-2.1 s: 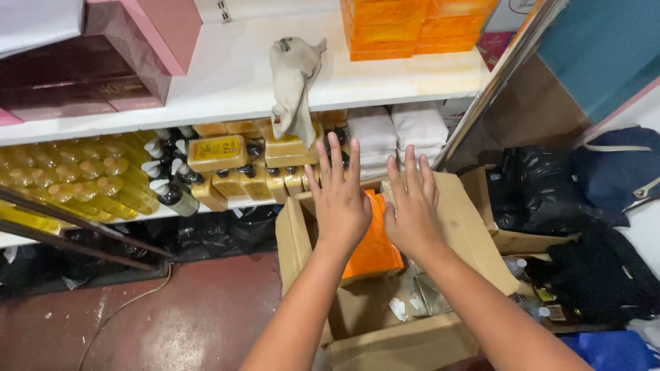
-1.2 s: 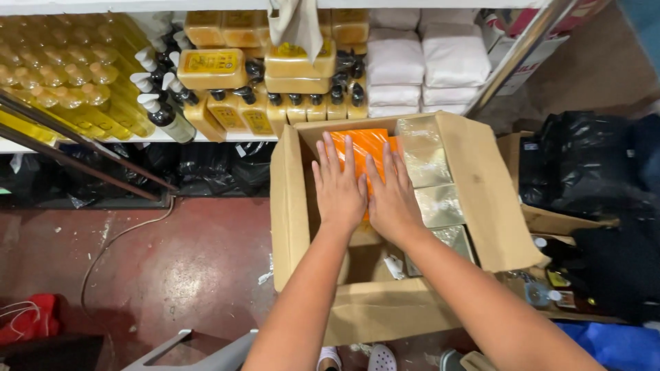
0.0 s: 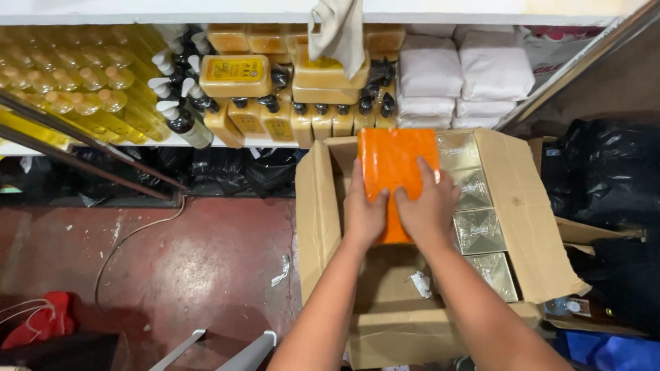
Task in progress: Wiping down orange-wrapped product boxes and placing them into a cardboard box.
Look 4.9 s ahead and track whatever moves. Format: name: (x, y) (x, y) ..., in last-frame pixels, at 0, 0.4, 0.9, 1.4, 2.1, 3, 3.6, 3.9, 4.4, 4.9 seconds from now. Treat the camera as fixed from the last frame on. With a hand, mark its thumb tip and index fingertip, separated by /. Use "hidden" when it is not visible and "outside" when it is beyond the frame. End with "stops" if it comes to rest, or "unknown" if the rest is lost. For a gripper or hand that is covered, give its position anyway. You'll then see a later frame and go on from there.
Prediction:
orange plastic-wrapped box: (400, 183) (401, 155) (422, 32) outside outside outside outside outside outside outside
beige wiping cloth: (337, 33) (337, 33) (337, 33) (337, 33) (337, 33) (337, 33) outside outside outside outside
left hand: (386, 191)/(357, 158) (381, 166)/(346, 120) (377, 122)/(321, 58) (289, 51)/outside outside outside outside outside outside outside
right hand: (398, 192)/(420, 159) (403, 170)/(427, 129) (401, 120)/(422, 71) (311, 57)/(325, 10) outside outside outside outside outside outside

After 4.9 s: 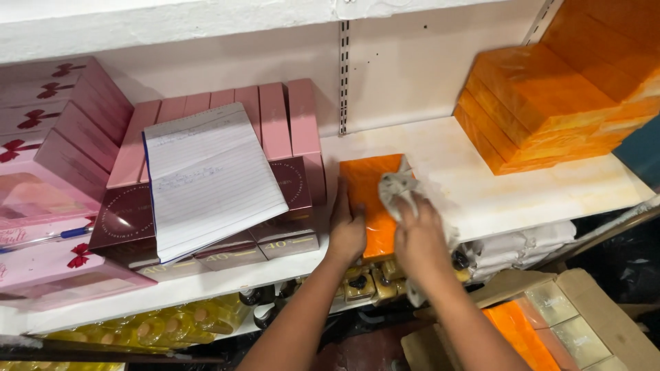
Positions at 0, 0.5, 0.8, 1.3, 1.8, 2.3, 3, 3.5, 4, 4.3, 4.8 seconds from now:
orange plastic-wrapped box: (371, 203) (382, 206) (377, 185) (392, 194) (406, 191) (382, 198) (389, 197) (394, 195) (401, 202) (400, 203) (438, 198)
beige wiping cloth: (410, 201) (418, 187) (399, 218) (418, 249) (384, 195) (401, 207) (430, 208) (415, 249) (455, 224) (452, 244) (465, 233)
left hand: (362, 203)/(341, 178) (362, 202)/(344, 177) (368, 206)/(345, 177) (336, 188)/(350, 181) (351, 193)/(345, 174) (377, 205)/(368, 179) (367, 199)/(372, 181) (372, 211)/(368, 194) (443, 266)/(433, 205) (416, 247)/(427, 209) (433, 187)/(418, 168)
right hand: (399, 227)/(394, 197) (402, 198)/(417, 167) (377, 244)/(395, 212) (361, 260)/(358, 227) (356, 185)/(348, 162) (397, 147)/(398, 135) (420, 167)/(425, 153) (371, 253)/(374, 227) (464, 225)/(468, 211) (470, 227)/(471, 215) (497, 202)/(492, 190)

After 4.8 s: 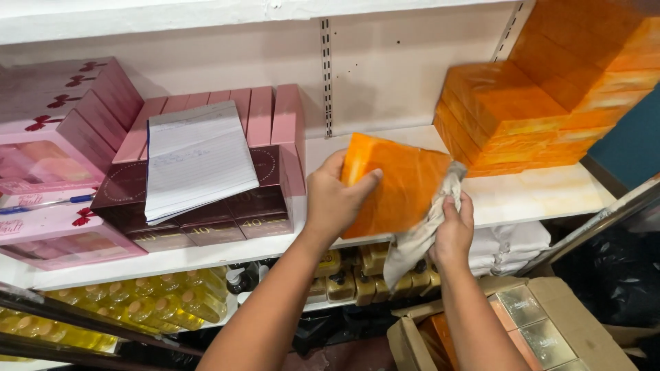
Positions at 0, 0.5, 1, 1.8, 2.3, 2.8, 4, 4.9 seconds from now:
orange plastic-wrapped box: (394, 188) (383, 198) (374, 193) (371, 194) (357, 196) (384, 190) (362, 181) (362, 179)
beige wiping cloth: (427, 227) (436, 243) (432, 200) (418, 182) (393, 187) (386, 211) (445, 188) (441, 187)
left hand: (376, 170)/(367, 156) (337, 172)/(338, 172) (331, 184)/(319, 170) (332, 187)/(318, 171) (329, 188)/(316, 172) (331, 191)/(327, 178) (410, 232)/(391, 188) (363, 229)/(365, 187)
right hand: (453, 197)/(451, 186) (439, 195)/(443, 181) (440, 180)/(446, 167) (423, 186)/(414, 166) (372, 193)/(360, 171) (351, 210)/(339, 190) (446, 172)/(457, 155) (362, 221)/(381, 192)

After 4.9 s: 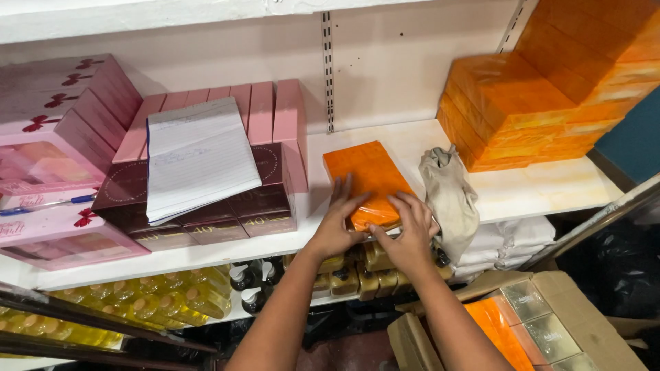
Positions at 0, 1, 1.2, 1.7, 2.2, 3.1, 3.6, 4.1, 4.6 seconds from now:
orange plastic-wrapped box: (369, 185) (374, 190) (381, 200) (381, 239) (437, 277) (657, 303) (621, 218) (637, 162) (603, 109)
left hand: (371, 237)/(372, 194) (377, 237)/(339, 193) (379, 241)/(341, 195) (354, 272)/(344, 230) (422, 304)/(399, 268) outside/(612, 268) (621, 272)/(581, 230) (636, 204)/(591, 173) (610, 131)/(577, 112)
right hand: (370, 230)/(390, 200) (399, 214)/(410, 205) (403, 215)/(418, 211) (409, 264)/(425, 223) (455, 305)/(461, 264) outside outside/(644, 217) outside (653, 134)/(634, 115)

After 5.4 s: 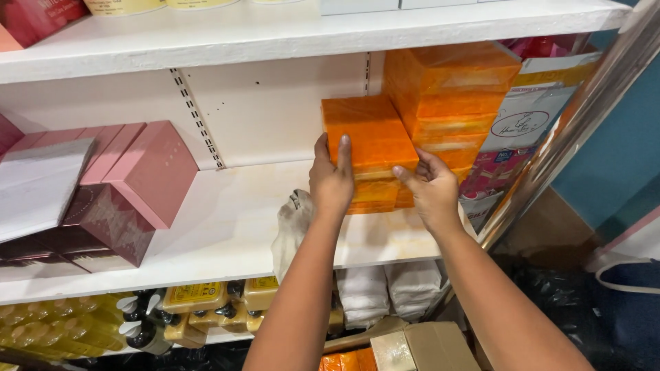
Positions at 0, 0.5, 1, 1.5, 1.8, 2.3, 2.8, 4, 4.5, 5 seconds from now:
left hand: (346, 136)/(324, 132) (369, 222)/(343, 181) (360, 226)/(340, 178) (368, 229)/(347, 180) (375, 226)/(347, 180) (366, 222)/(348, 180) (372, 246)/(350, 206) outside outside outside
right hand: (397, 171)/(412, 149) (391, 220)/(401, 180) (389, 220)/(400, 167) (390, 216)/(398, 169) (385, 217)/(399, 168) (391, 216)/(400, 168) (390, 257)/(403, 207) outside outside outside

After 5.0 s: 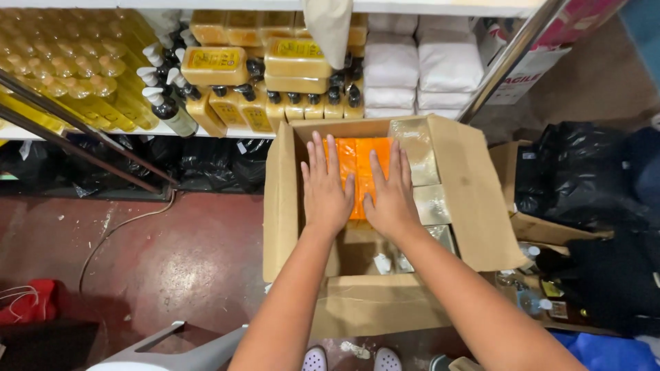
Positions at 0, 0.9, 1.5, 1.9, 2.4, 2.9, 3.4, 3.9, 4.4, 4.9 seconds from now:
orange plastic-wrapped box: (330, 165) (330, 165) (330, 165) (331, 170) (326, 174) (312, 182) (317, 155) (282, 108) (247, 19) outside
left hand: (351, 177)/(327, 137) (348, 195)/(333, 170) (342, 199)/(337, 177) (346, 209)/(329, 185) (335, 210)/(314, 195) (319, 205)/(301, 197) (276, 190)/(277, 173) (235, 129)/(223, 85) (202, 23)/outside outside
right hand: (367, 197)/(374, 152) (350, 204)/(356, 179) (349, 208)/(360, 183) (351, 209)/(361, 182) (349, 208)/(358, 181) (343, 213)/(352, 196) (349, 172)/(358, 152) (311, 116)/(321, 81) (277, 14)/outside outside

